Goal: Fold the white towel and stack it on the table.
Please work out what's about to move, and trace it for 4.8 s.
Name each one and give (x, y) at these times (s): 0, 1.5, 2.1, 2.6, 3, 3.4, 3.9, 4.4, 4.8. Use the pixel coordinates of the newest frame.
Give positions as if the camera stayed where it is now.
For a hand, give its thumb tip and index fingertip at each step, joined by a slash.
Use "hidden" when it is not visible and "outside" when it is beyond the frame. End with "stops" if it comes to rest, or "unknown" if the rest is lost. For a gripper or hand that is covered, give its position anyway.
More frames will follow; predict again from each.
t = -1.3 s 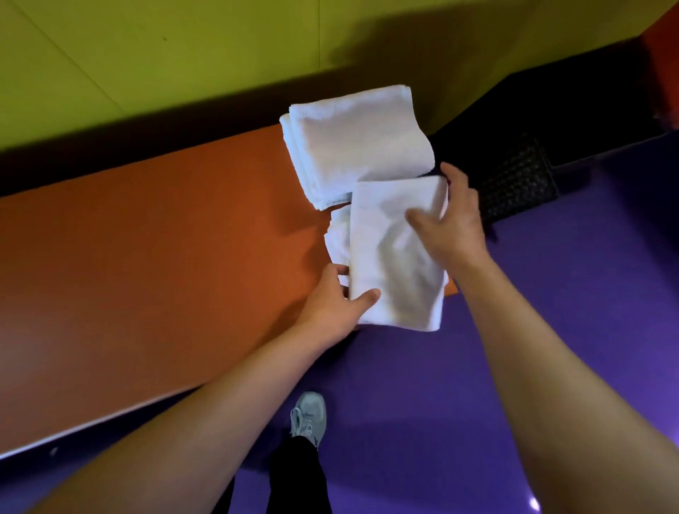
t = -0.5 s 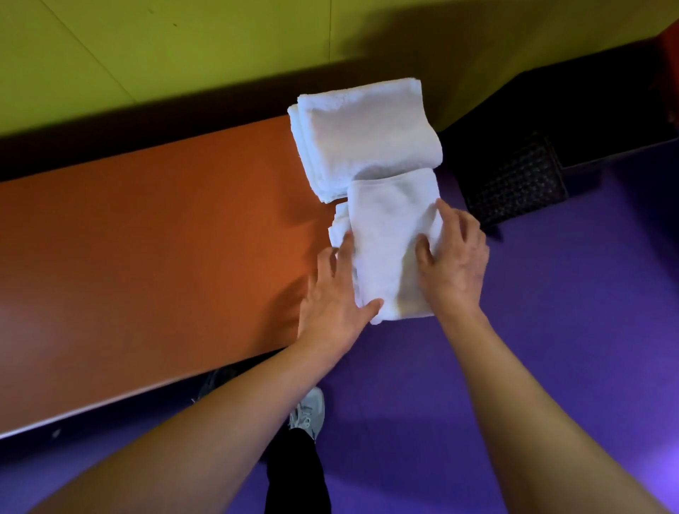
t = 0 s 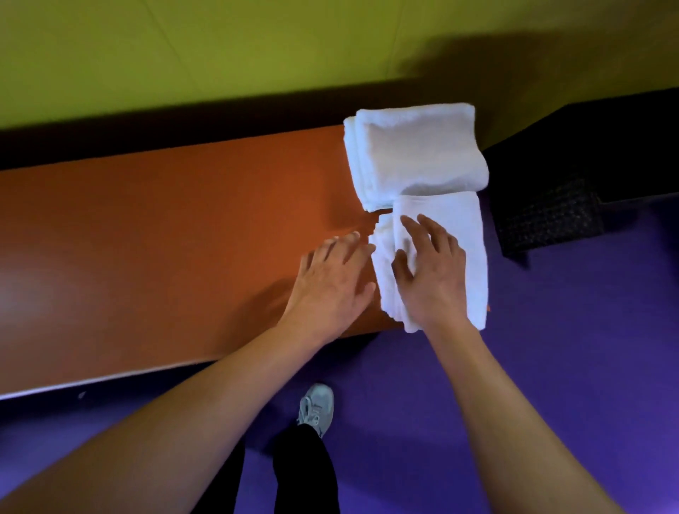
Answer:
left hand: (372, 282)/(370, 244) outside outside outside outside outside outside unknown
right hand: (402, 254)/(407, 219) outside outside outside outside outside outside unknown

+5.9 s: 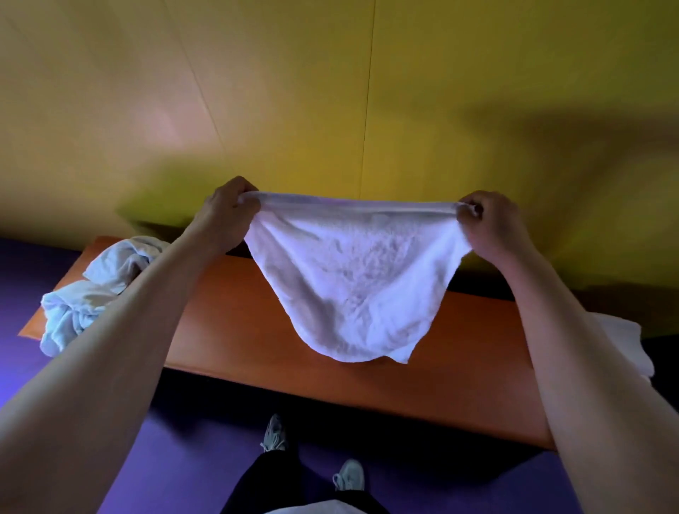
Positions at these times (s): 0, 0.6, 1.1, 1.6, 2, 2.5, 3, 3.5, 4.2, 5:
small white towel: (355, 270) (369, 179) (359, 281) (341, 351) (334, 346) (334, 342) (335, 350) (334, 353) (328, 331) (333, 327)
left hand: (255, 201)/(257, 202) (263, 113)/(275, 101) (265, 282)/(274, 280) (258, 375)/(262, 378) (265, 341)/(266, 343) (276, 306)/(277, 307) (283, 388)/(274, 387) (286, 398)/(283, 399) (267, 345)/(267, 346) (294, 340)/(275, 352)
right hand: (461, 207)/(456, 210) (525, 130)/(515, 116) (456, 306)/(448, 300) (426, 388)/(418, 381) (404, 338)/(403, 340) (389, 301)/(389, 302) (394, 391)/(401, 388) (396, 404)/(397, 403) (395, 332)/(396, 334) (356, 355)/(356, 340)

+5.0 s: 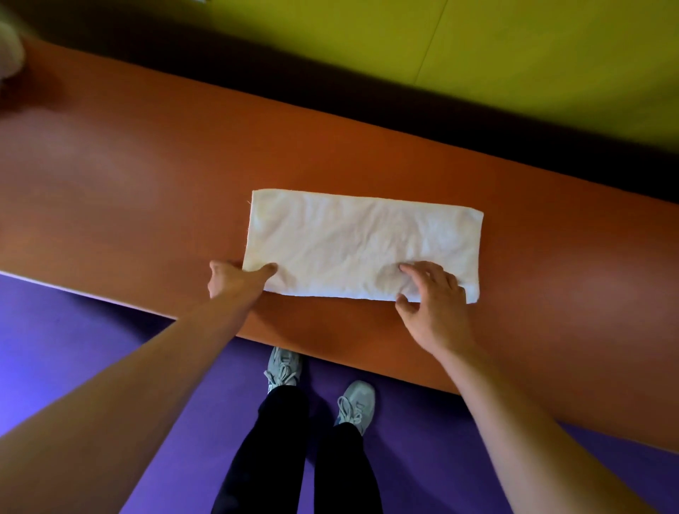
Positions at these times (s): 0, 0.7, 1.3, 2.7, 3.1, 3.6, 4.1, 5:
small white towel: (363, 246) (386, 229) (398, 250) (663, 315) outside outside outside outside
left hand: (281, 261)/(248, 273) (416, 280)/(409, 261) (379, 265)/(353, 241) outside outside outside outside (504, 221)/(487, 153)
right hand: (399, 295)/(400, 268) (420, 206)/(407, 221) (444, 272)/(465, 278) outside outside outside outside (586, 191)/(579, 126)

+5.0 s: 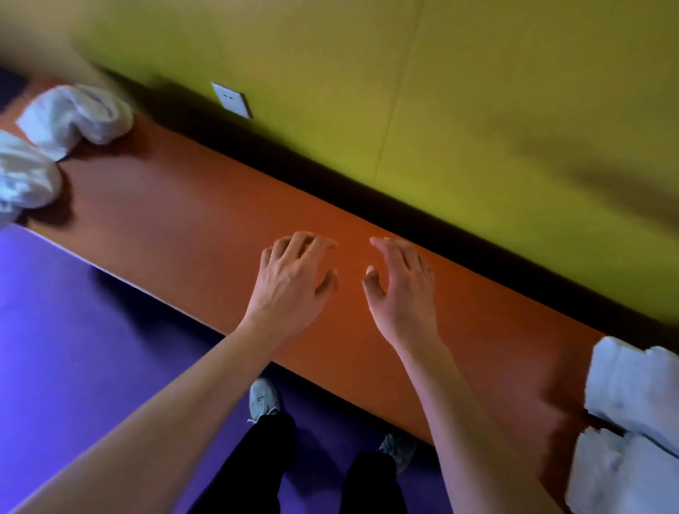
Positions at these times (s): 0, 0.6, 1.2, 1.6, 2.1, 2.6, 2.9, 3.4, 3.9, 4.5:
white towel with embossed lettering: (23, 178) (23, 178) (23, 178) (18, 179) (29, 196) (55, 225) (63, 225) (88, 230) (130, 169) (226, 238)
left hand: (327, 273)/(328, 245) (106, 205)/(99, 177) outside outside outside outside outside outside outside (5, 329)/(6, 225)
right hand: (375, 269)/(376, 242) (157, 182)/(155, 159) (28, 160)/(31, 151) (30, 172)/(32, 165) (12, 196)/(32, 175) (34, 228)/(69, 202) (12, 218)/(74, 191) (91, 139)/(104, 159) (203, 211)/(236, 224) (191, 111)/(202, 133)

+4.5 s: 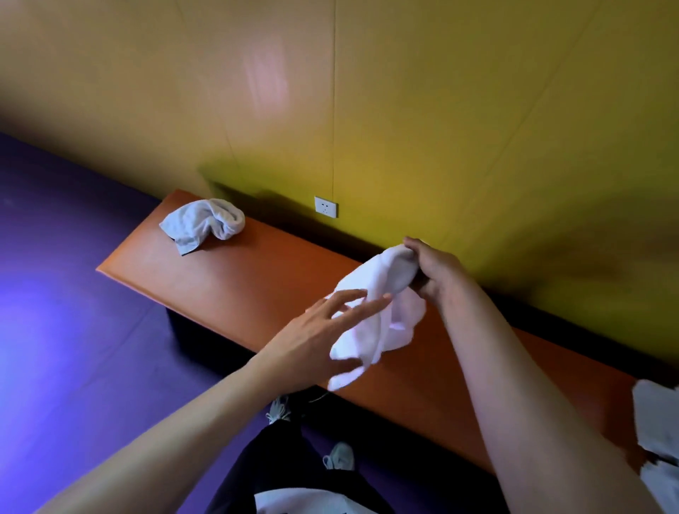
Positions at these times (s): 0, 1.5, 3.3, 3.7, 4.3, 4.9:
white towel with embossed lettering: (377, 307) (448, 326) (396, 354) (383, 348) (386, 337) (387, 337)
left hand: (358, 355)/(384, 304) (311, 302)/(319, 299) (302, 275)/(303, 271) (325, 256)/(326, 249) (359, 290)/(359, 274) (421, 439)/(428, 409)
right hand: (396, 240)/(399, 250) (584, 234)/(570, 227) (548, 356)/(541, 355) unknown

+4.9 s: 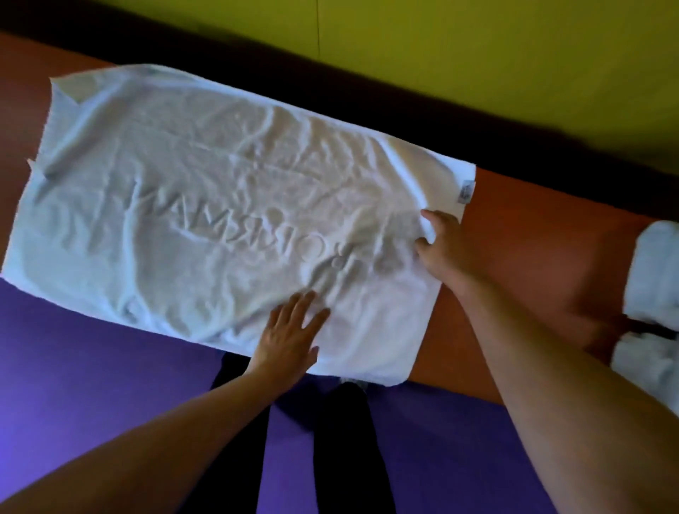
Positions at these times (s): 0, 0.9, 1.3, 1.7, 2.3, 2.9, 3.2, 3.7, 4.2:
white towel with embossed lettering: (244, 223) (251, 225) (234, 224) (185, 227) (118, 223) (75, 202) (107, 204) (135, 198) (137, 211)
left hand: (308, 366)/(321, 321) (360, 365)/(369, 351) (315, 326)/(288, 341) (133, 373)/(142, 329) outside outside outside (5, 275)/(20, 285) (7, 316)/outside
right hand: (418, 239)/(422, 211) (452, 195)/(465, 192) (420, 143)/(422, 138) (272, 62)/(278, 69) (66, 97)/(67, 75) (34, 11)/outside (9, 37)/outside (177, 260)/(196, 248) (204, 341)/(216, 341)

